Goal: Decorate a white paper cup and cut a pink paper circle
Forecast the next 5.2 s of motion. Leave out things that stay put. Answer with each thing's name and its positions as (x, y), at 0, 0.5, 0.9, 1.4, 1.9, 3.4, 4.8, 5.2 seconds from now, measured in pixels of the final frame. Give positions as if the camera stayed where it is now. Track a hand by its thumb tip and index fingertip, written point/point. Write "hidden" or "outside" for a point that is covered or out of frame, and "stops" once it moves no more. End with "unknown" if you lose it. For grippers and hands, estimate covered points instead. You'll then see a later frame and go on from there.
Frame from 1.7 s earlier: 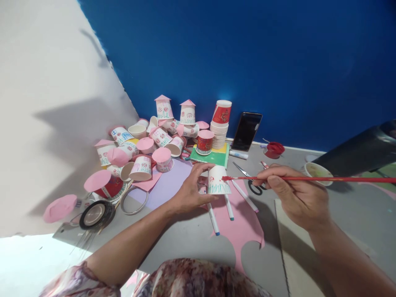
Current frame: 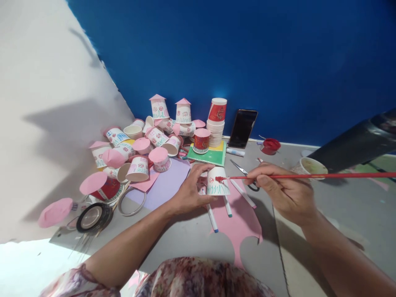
long red paintbrush: (305, 176) (308, 174) (310, 173) (305, 173) (309, 165) (303, 169) (306, 170) (308, 168)
right hand: (258, 174)/(249, 181) (262, 172)/(252, 178) (262, 171)/(254, 177) (262, 172)/(254, 178) (272, 166)/(263, 166) (258, 170)/(254, 178) (261, 170)/(258, 178) (266, 168)/(262, 175)

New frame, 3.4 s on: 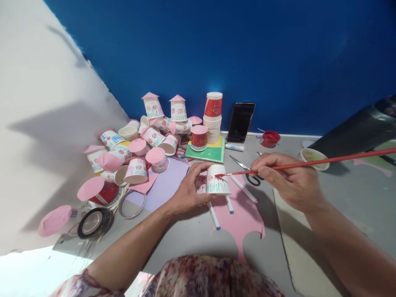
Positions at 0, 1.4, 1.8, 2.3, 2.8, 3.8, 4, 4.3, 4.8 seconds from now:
long red paintbrush: (304, 163) (308, 164) (310, 162) (311, 161) (318, 158) stops
right hand: (258, 166)/(254, 174) (261, 167)/(257, 174) (265, 163)/(262, 171) (265, 163)/(261, 171) (273, 158)/(266, 166) (271, 162)/(265, 172) stops

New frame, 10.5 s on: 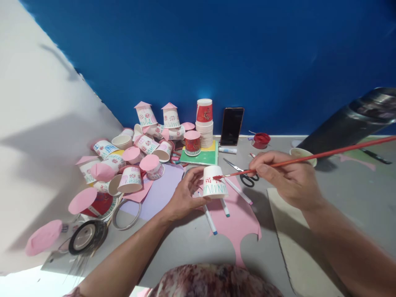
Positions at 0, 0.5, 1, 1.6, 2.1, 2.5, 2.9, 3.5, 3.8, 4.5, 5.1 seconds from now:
long red paintbrush: (304, 159) (305, 158) (307, 158) (307, 159) (251, 187) (237, 191) (297, 172) (275, 174) stops
left hand: (213, 201)/(207, 171) (212, 200)/(207, 171) (212, 200)/(206, 171) (211, 200)/(206, 170) (214, 205)/(205, 170) (213, 205)/(209, 166) (206, 197)/(206, 169) (201, 196)/(204, 169) (203, 197)/(206, 170) (206, 199)/(207, 171) (206, 200)/(208, 171)
right hand: (258, 164)/(253, 172) (258, 164)/(253, 173) (258, 163)/(253, 172) (260, 162)/(255, 172) (227, 201)/(225, 161) (220, 202)/(213, 170) (254, 167)/(239, 161) (249, 173)/(246, 175) (246, 176)/(243, 181) (242, 176)/(241, 182) (241, 177)/(240, 184)

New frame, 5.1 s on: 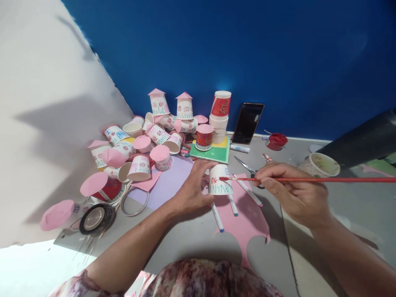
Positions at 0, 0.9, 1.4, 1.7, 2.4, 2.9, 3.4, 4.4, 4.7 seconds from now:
long red paintbrush: (306, 180) (310, 178) (314, 176) (315, 174) (320, 172) (321, 173) (320, 173) (325, 162) (321, 164)
left hand: (215, 196)/(220, 166) (223, 197)/(221, 168) (222, 197)/(221, 168) (222, 197)/(220, 168) (222, 197)/(221, 170) (222, 197)/(222, 170) (225, 200)/(222, 170) stops
right hand: (262, 177)/(260, 184) (263, 176)/(260, 184) (262, 174)/(259, 181) (264, 174)/(260, 181) (261, 171)/(257, 178) (261, 173)/(257, 180) (259, 175)/(257, 184) (274, 163)/(274, 169) (265, 166)/(262, 175)

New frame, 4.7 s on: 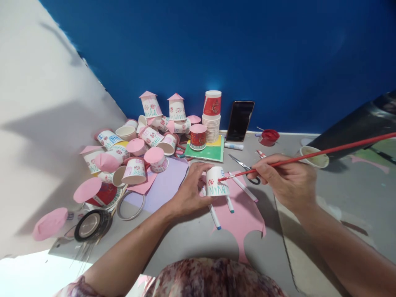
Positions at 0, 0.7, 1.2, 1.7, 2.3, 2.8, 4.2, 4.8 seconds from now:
long red paintbrush: (306, 157) (305, 158) (312, 155) (314, 153) (315, 153) (309, 154) (299, 152) (302, 150)

